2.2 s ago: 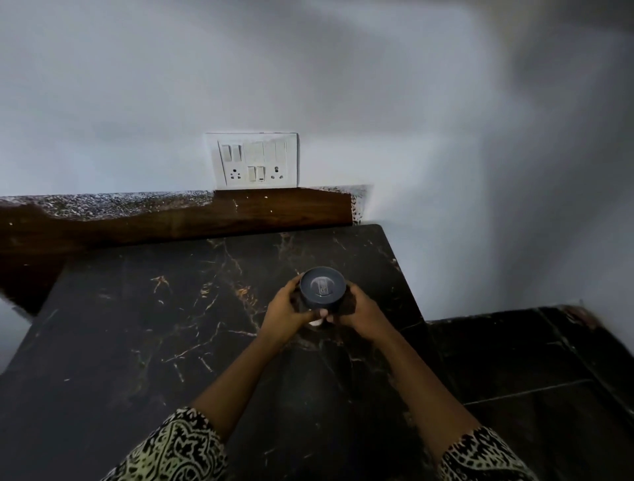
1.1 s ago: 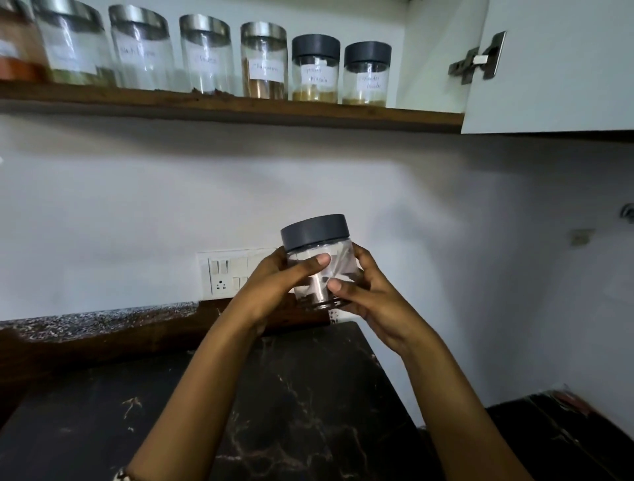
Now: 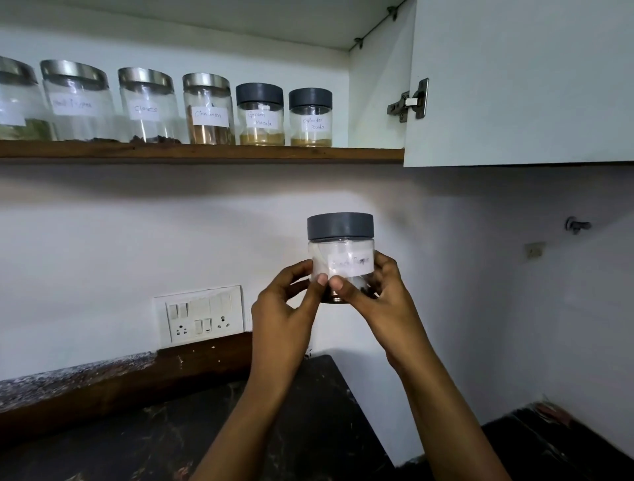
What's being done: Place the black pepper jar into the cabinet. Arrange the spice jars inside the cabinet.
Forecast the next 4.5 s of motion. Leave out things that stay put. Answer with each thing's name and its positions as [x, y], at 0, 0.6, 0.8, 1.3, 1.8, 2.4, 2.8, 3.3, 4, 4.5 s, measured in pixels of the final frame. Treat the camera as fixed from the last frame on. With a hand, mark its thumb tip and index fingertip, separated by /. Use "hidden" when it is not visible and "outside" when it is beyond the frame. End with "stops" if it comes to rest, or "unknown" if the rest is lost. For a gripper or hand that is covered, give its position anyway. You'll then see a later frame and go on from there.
black pepper jar with grey lid: [342, 258] [384, 138] [382, 100] [367, 114] [364, 118] [361, 121] [361, 121] hidden hidden hidden
left hand: [324, 275]/[316, 258] [391, 168]/[367, 140] [381, 129]/[368, 109] [371, 136]/[351, 134] [369, 137]/[347, 134] [356, 144]/[348, 120] [195, 127]/[198, 111] outside outside outside
right hand: [333, 278]/[358, 244] [390, 164]/[406, 132] [386, 128]/[400, 103] [372, 136]/[375, 129] [368, 136]/[375, 121] [373, 144]/[385, 112] [214, 128]/[206, 106] outside outside outside

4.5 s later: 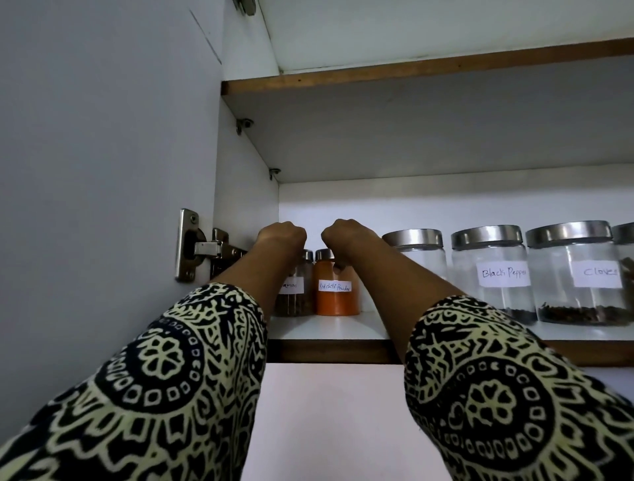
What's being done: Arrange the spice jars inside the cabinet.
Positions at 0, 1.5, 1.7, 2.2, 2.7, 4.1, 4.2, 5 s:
cinnamon jar with steel lid: [626, 273] [626, 273] [626, 273] [626, 273] [626, 273] [560, 277] [551, 278] [564, 281]
cloves jar with steel lid: [578, 274] [578, 274] [578, 274] [578, 274] [578, 274] [498, 278] [490, 279] [483, 271]
black pepper jar with steel lid: [493, 275] [477, 277] [453, 279] [432, 281] [444, 282] stops
green fennel jar with steel lid: [417, 258] [410, 279] [397, 280] [385, 282] [387, 276] stops
left hand: [289, 262]/[288, 247] [417, 256]/[416, 229] [402, 261]/[403, 236] [380, 265]/[388, 245] [395, 264]/[399, 222] [497, 258]/[492, 239] [490, 260]/[485, 240] [507, 261]/[492, 222]
right hand: [338, 257]/[334, 243] [486, 269]/[471, 240] [461, 273]/[450, 247] [429, 274]/[430, 248] [448, 265]/[436, 225] [557, 267]/[537, 246] [548, 267]/[526, 246] [550, 261]/[528, 229]

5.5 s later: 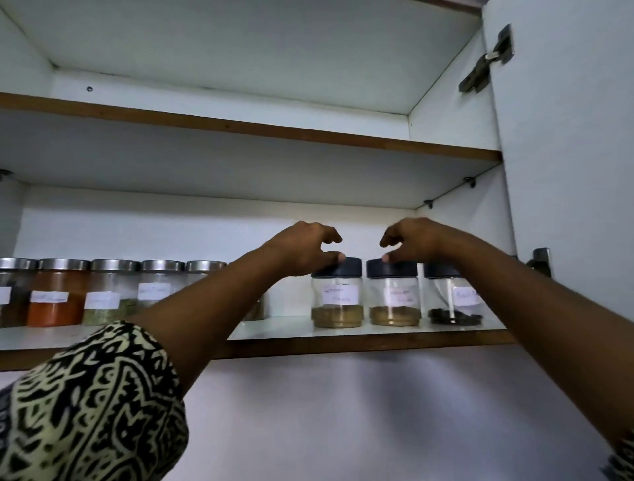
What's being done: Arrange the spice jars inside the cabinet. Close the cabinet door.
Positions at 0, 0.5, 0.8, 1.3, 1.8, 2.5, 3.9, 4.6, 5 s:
black pepper jar with grey lid: [454, 294] [454, 294] [454, 294] [454, 294] [454, 294] [452, 289] [369, 290] [382, 297] [397, 294]
coriander powder jar with grey lid: [393, 292] [368, 291] [344, 292] [330, 292] [330, 291] [345, 293] stops
garam masala jar with grey lid: [337, 293] [319, 293] [300, 293] [292, 293] stops
left hand: [344, 254]/[340, 236] [324, 276]/[322, 265] [303, 276]/[303, 266] [294, 276]/[295, 269] [294, 275]/[297, 257] [411, 354]/[389, 333] [384, 355]/[393, 318] [399, 378]/[388, 323] [493, 403]/[462, 336]
right hand: [383, 259]/[381, 244] [371, 281]/[366, 267] [348, 284]/[345, 268] [333, 284]/[332, 272] [337, 287]/[331, 264] [463, 260]/[446, 243] [372, 276]/[363, 269] [386, 284]/[382, 276] [534, 357]/[507, 330]

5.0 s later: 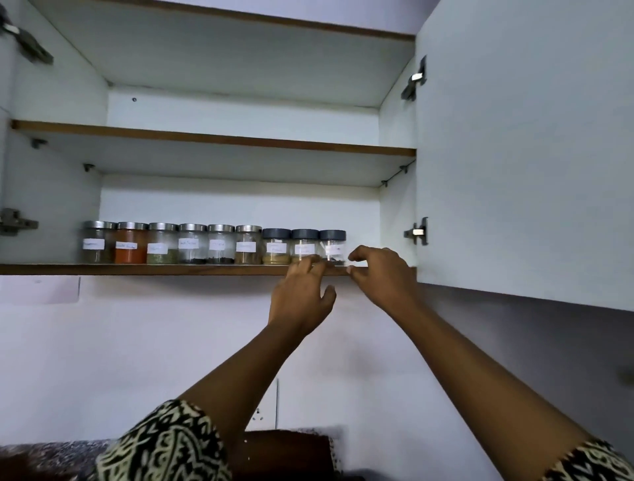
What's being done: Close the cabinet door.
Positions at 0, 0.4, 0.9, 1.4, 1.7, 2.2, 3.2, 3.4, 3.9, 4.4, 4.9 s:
wooden cabinet door with chipped spots: [525, 154] [525, 154] [598, 28] [483, 28] [385, 70] [312, 136] [299, 160] [292, 154] outside stops
plain wooden cabinet door: [6, 89] [6, 89] [6, 89] [6, 89] [6, 89] [6, 89] [6, 89] [6, 89] [6, 89] outside outside
left hand: [330, 281]/[328, 257] [585, 240]/[576, 203] outside [504, 211]/[496, 170] [326, 232]/[322, 189] [229, 240]/[236, 201] [230, 250]/[233, 216] [223, 260]/[225, 222] outside unknown
right hand: [350, 264]/[349, 255] outside outside [479, 283]/[523, 200] [295, 263]/[344, 194] [216, 262]/[250, 211] [216, 267]/[246, 230] [221, 266]/[245, 225] outside unknown

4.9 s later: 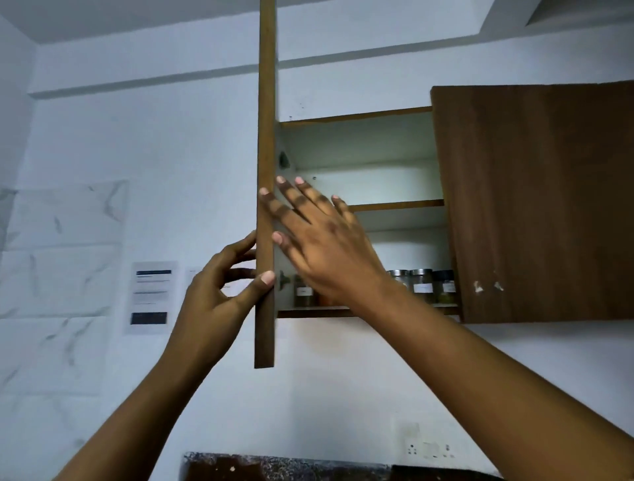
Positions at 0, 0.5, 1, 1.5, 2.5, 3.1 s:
wooden cabinet door with chipped spots: [540, 203] [540, 203] [540, 220] [530, 220] [528, 225] [536, 228]
plain wooden cabinet door: [266, 183] [394, 218] [391, 231] [376, 230] [372, 235] [369, 241]
left hand: [273, 270]/[262, 227] [457, 273]/[438, 230] [455, 272]/[444, 247] [446, 274]/[434, 254] [438, 256]/[430, 234] [441, 299]/[427, 279]
right hand: [274, 230]/[265, 183] [452, 253]/[448, 217] [476, 272]/[478, 246] [461, 273]/[464, 252] [451, 250]/[457, 228] [456, 301]/[461, 281]

